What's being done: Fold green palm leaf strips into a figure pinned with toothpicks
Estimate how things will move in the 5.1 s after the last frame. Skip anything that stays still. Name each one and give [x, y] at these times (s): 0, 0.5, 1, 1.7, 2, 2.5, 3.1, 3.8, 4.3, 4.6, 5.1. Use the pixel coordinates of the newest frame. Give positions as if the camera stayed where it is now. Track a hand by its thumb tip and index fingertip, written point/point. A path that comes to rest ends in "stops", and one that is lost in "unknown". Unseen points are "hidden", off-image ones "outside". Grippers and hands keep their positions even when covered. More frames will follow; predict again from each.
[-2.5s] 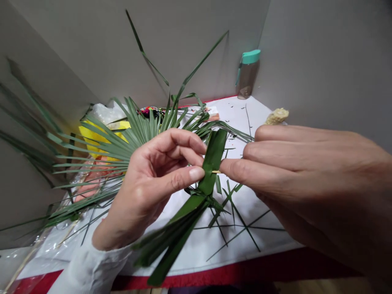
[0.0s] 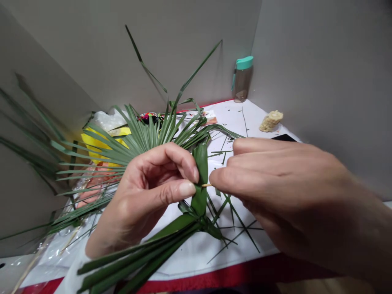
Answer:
folded green palm leaf figure: [196, 215] [194, 215] [194, 217] [193, 207] [187, 202] [187, 206] [183, 198] [169, 213] hidden hidden [176, 203]
thin wooden skewer: [206, 185] [205, 182] [210, 188] [207, 176] [205, 170] [207, 179] [209, 178] [205, 183] [214, 199] [221, 212] [203, 171]
left hand: [204, 188]/[195, 183] [202, 187]/[189, 181] [207, 187]/[198, 181] [204, 177]/[196, 169] [202, 178]/[187, 134] [204, 183]/[187, 130] [200, 186]/[180, 137] unknown
right hand: [236, 180]/[235, 210] [235, 169]/[230, 203] [226, 186]/[232, 213] [226, 177]/[210, 181] [228, 167]/[211, 177] [231, 180]/[218, 191] [227, 170]/[218, 193] [220, 170]/[208, 184] unknown

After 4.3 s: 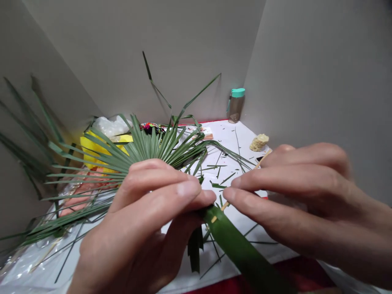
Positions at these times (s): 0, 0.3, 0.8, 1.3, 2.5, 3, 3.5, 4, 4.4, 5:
folded green palm leaf figure: [217, 229] [218, 235] [192, 202] [176, 195] [207, 220] [212, 220] [218, 219] [229, 193] [233, 200] [213, 193]
thin wooden skewer: [219, 201] [225, 210] [209, 180] [208, 169] [248, 184] [256, 188] [265, 193] [277, 200] [259, 207] [260, 194]
crumpled white tissue: hidden hidden hidden hidden hidden [229, 196] [235, 198] [257, 165] [243, 166] [243, 158]
left hand: [202, 203]/[234, 200] [232, 196]/[219, 154] [206, 183]/[201, 154] [197, 165]/[186, 146] [226, 224]/[218, 207] unknown

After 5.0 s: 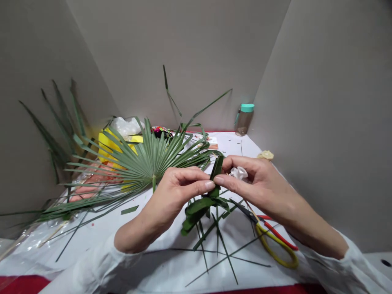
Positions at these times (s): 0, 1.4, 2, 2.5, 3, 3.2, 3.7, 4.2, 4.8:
folded green palm leaf figure: [207, 200] [218, 184] [218, 182] [212, 179] [214, 181] [215, 181] [217, 181] [215, 178] [225, 183]
thin wooden skewer: [250, 207] [252, 191] [245, 180] [233, 170] [228, 169] [228, 170] [228, 169] [240, 171] [240, 175]
crumpled white tissue: [239, 172] [248, 162] [254, 162] [274, 195] [269, 194] [267, 195] [265, 195] [272, 196] [264, 197]
left hand: [222, 187]/[216, 195] [229, 171]/[227, 173] [227, 170]/[220, 168] [221, 162]/[218, 160] [224, 164]/[220, 162] [224, 163]/[222, 163] [222, 165]/[223, 162] [221, 162]/[221, 162] [229, 167]/[230, 170]
right hand: [214, 179]/[221, 184] [224, 160]/[231, 169] [230, 156]/[226, 162] [236, 183]/[226, 180] [243, 183]/[231, 187] [229, 182]/[216, 182] [251, 182]/[237, 197] [222, 175]/[210, 170] [238, 179]/[232, 181]

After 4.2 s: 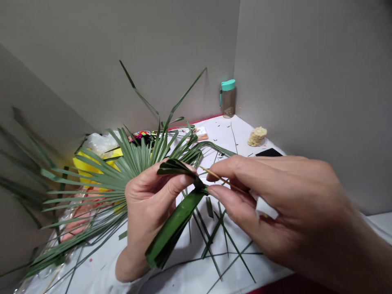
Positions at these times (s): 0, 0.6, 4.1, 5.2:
folded green palm leaf figure: [190, 196] [202, 203] hidden [187, 206]
crumpled white tissue: [266, 209] [257, 208] hidden hidden
left hand: [194, 171]/[193, 172] [206, 175]/[205, 182] unknown
right hand: [196, 193]/[182, 186] [220, 188]/[212, 195] [222, 192]/[200, 188] [201, 182]/[204, 205]

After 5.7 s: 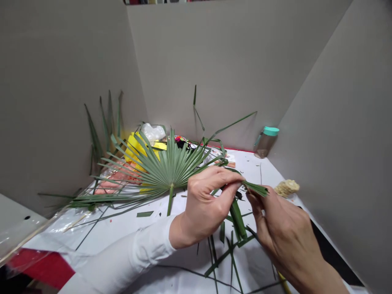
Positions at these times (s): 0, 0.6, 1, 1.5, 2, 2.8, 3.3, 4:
folded green palm leaf figure: [238, 208] [249, 214] [255, 209] [253, 208] [252, 209] [243, 203] [243, 204] [247, 210]
thin wooden skewer: hidden hidden hidden hidden hidden [252, 190] [258, 195] [260, 198]
crumpled white tissue: hidden hidden hidden hidden hidden [269, 218] [284, 221] [298, 228]
left hand: [238, 180]/[251, 184] [244, 185]/[258, 188] [242, 184]/[256, 188] [239, 182]/[251, 185] [239, 184]/[251, 187] [244, 184]/[251, 184] [250, 192]/[253, 189] [255, 196]/[256, 191]
right hand: [255, 196]/[248, 201] [260, 194]/[260, 215] [254, 201]/[254, 213] [247, 209]/[253, 211] [249, 209]/[259, 213] [271, 205]/[260, 210] [275, 202]/[273, 216] [297, 216]/[283, 224]

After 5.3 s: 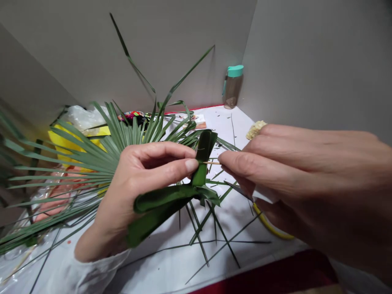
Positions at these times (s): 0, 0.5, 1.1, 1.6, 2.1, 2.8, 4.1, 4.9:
folded green palm leaf figure: [193, 191] [193, 195] [199, 201] [200, 194] [200, 201] [200, 200] [199, 196] [196, 204]
thin wooden skewer: [213, 163] [214, 166] [219, 172] [220, 165] [219, 165] [218, 166] [214, 165] [211, 166]
crumpled white tissue: [263, 194] [275, 196] [281, 181] [273, 191] [274, 183] [274, 172] [269, 191] [274, 182]
left hand: [202, 160]/[196, 161] [205, 165]/[198, 163] [216, 174]/[206, 172] [212, 166]/[205, 164] [212, 172]/[205, 168] [211, 164]/[207, 154] [209, 162]/[207, 135] [210, 164]/[191, 140]
right hand: [256, 161]/[250, 190] [243, 162]/[235, 188] [250, 170]/[241, 191] [264, 176]/[246, 188] unknown

